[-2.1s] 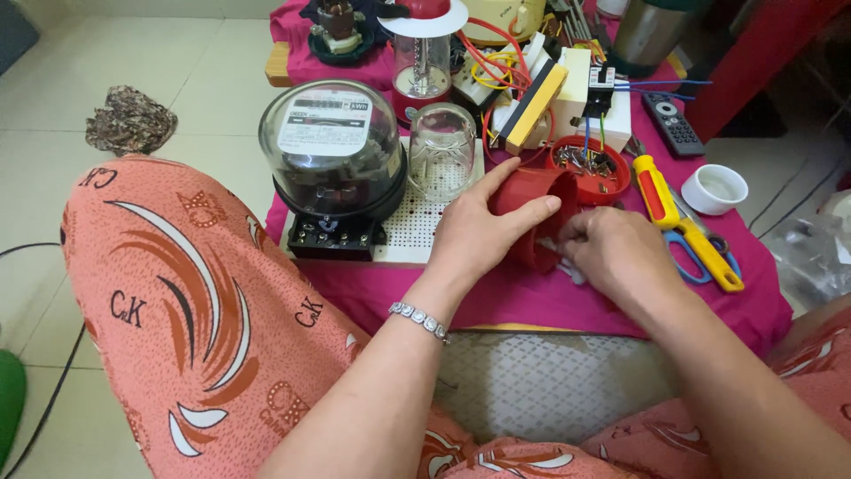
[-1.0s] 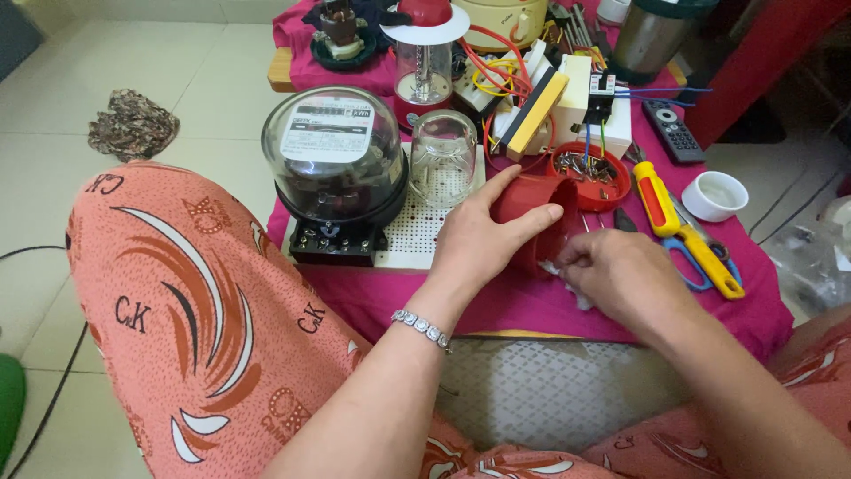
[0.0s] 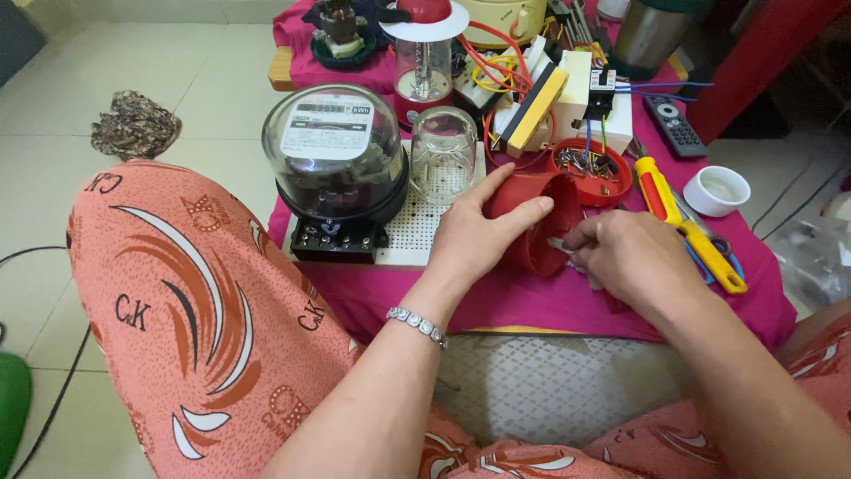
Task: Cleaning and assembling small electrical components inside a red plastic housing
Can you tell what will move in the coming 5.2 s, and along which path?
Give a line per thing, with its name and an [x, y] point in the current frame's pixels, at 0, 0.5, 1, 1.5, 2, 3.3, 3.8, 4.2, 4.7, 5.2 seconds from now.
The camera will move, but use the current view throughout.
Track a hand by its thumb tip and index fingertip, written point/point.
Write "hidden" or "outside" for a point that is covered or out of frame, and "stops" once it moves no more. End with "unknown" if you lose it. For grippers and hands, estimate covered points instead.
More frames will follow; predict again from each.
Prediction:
red plastic bowl-shaped housing: [537, 221] [539, 222] [538, 223] [538, 223] [540, 222] [541, 218] [550, 213] [553, 208] stops
crumpled white wiping rag: [574, 262] [575, 275] [573, 272] [573, 272] [581, 272] [573, 286] [575, 283] [574, 282] [575, 281] [566, 282]
left hand: [552, 207]/[514, 170] [555, 209]/[517, 169] [554, 213]/[521, 170] [555, 214]/[520, 170] [557, 217]/[523, 173] [551, 217]/[520, 169] [540, 224]/[523, 169] [532, 211]/[519, 166] [525, 207]/[506, 165] [532, 209]/[513, 165]
right hand: [581, 264]/[569, 261] [566, 260]/[553, 254] [568, 254]/[560, 254] [571, 256]/[561, 259] [578, 254]/[565, 254] [572, 273]/[561, 262] [582, 264]/[570, 251] [592, 263]/[578, 253] [590, 266]/[574, 244] [574, 263]/[553, 254]

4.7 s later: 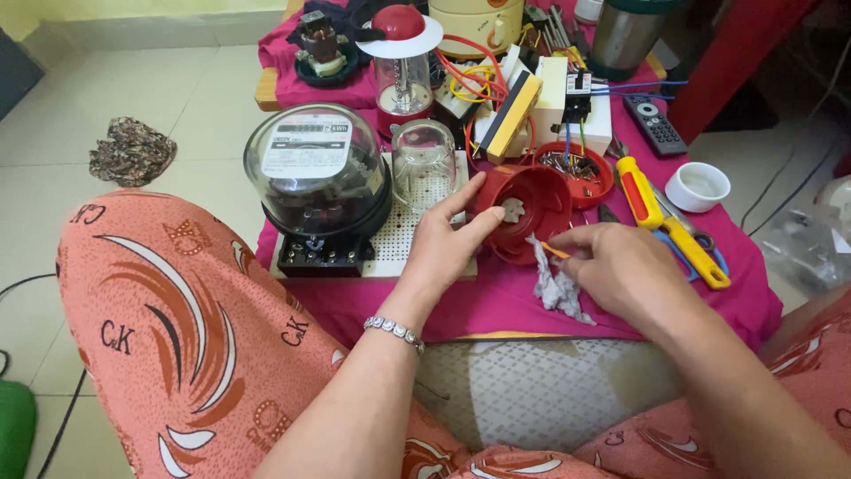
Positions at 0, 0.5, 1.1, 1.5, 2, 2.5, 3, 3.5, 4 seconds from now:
crumpled white wiping rag: [557, 286] [550, 287] [552, 287] [549, 287] [550, 287] [549, 287] [551, 286] [548, 286] [536, 284]
right hand: [570, 270]/[554, 250] [556, 268]/[536, 260] [569, 268]/[554, 252] [564, 269]/[545, 259] [565, 266]/[546, 259] [569, 265]/[551, 248] [569, 263]/[553, 253] [560, 265]/[546, 263] [550, 275]/[533, 273]

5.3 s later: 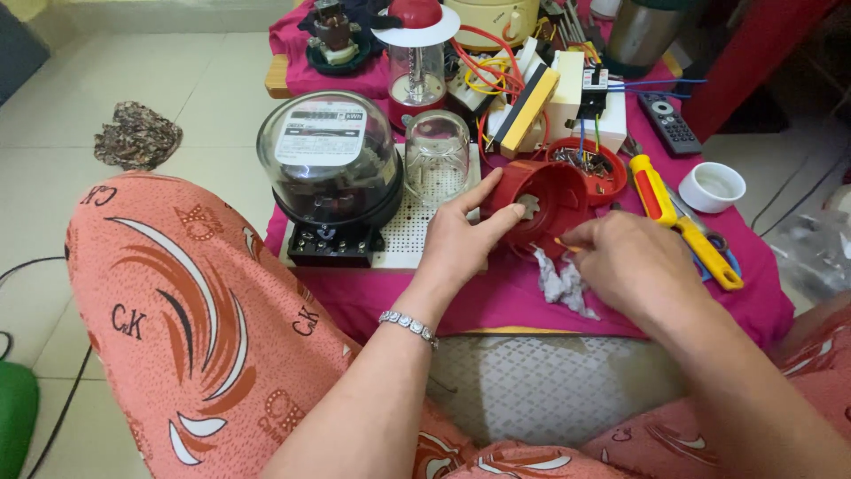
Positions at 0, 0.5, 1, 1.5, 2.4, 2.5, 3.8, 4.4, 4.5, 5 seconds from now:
thin orange stick tool: [566, 245] [564, 244] [562, 245] [560, 247] [551, 256] [550, 256] [563, 247] [560, 248] [554, 257] [556, 258]
left hand: [516, 213]/[502, 176] [527, 218]/[505, 174] [527, 218]/[506, 174] [528, 218]/[504, 173] [530, 224]/[510, 176] [530, 222]/[510, 175] [534, 222]/[517, 171] stops
right hand: [586, 263]/[570, 245] [583, 259]/[564, 252] [561, 269]/[546, 267] [580, 259]/[563, 251] [557, 268]/[546, 265] [563, 265]/[550, 261] [580, 259]/[563, 252] [577, 260]/[558, 253] [569, 267]/[551, 260] [567, 272]/[552, 263]

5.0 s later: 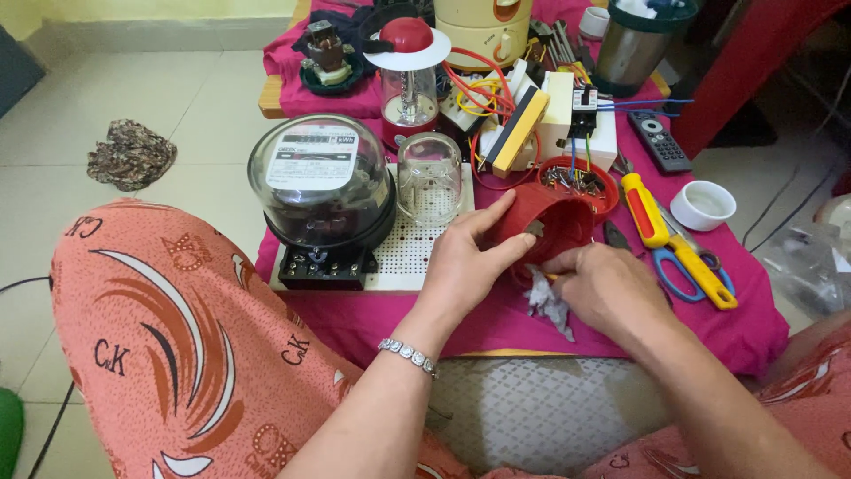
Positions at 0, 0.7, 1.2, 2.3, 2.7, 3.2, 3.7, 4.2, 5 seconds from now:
thin orange stick tool: [552, 277] [555, 275] [575, 260] [564, 267] [550, 272] [559, 270] [545, 271] [545, 271] hidden
left hand: [533, 246]/[514, 195] [531, 244]/[510, 195] [519, 237]/[503, 196] [524, 242]/[503, 195] [528, 247]/[510, 196] [524, 242]/[505, 194] [531, 244]/[512, 194] [529, 245]/[512, 196] [544, 269]/[502, 182]
right hand: [563, 291]/[548, 281] [569, 286]/[552, 277] [588, 276]/[579, 264] [585, 280]/[571, 278] [562, 286]/[551, 282] [577, 283]/[566, 278] [563, 285]/[552, 278] [564, 285]/[550, 275] [554, 287]/[545, 273]

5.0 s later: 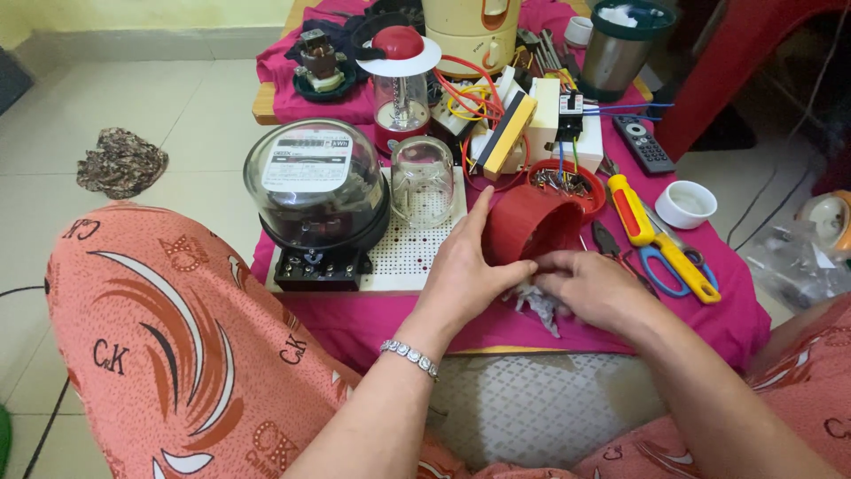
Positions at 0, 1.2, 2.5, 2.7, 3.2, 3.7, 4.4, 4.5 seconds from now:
red plastic bowl-shaped housing: [533, 228] [515, 222] [528, 238] stops
crumpled white wiping rag: [537, 302] [561, 284] [553, 305] [549, 299] [540, 301] stops
thin orange stick tool: hidden [567, 257] [544, 274] [551, 265] [541, 275] [548, 265] [533, 272] [534, 272]
left hand: [533, 269]/[492, 185] [481, 225]/[471, 190] [521, 252]/[500, 195] stops
right hand: [544, 287]/[535, 273] [587, 262]/[573, 263] [562, 283]/[558, 281] [571, 274]/[566, 273] [555, 288]/[546, 287] [567, 275]/[558, 272] [550, 283]/[547, 286] [552, 288]/[549, 292]

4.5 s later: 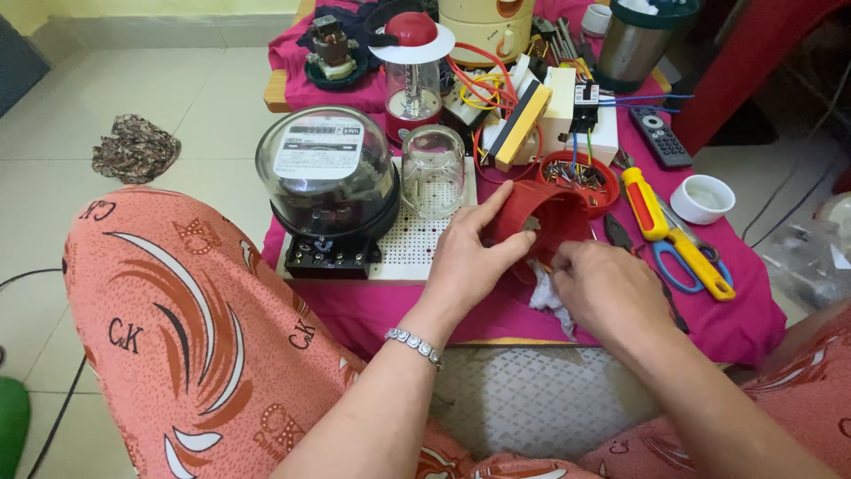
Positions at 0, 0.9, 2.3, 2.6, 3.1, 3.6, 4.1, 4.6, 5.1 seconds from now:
thin orange stick tool: [545, 265] [546, 268] [550, 267] [551, 268] [548, 267] [549, 265] [571, 255] [555, 270] [567, 256]
right hand: [563, 281]/[560, 285] [566, 278]/[558, 279] [566, 273]/[560, 276] [572, 276]/[563, 279] [564, 276]/[561, 279] [571, 274]/[565, 277] [593, 264]/[591, 265] [578, 279]/[567, 277] [585, 268]/[582, 266]

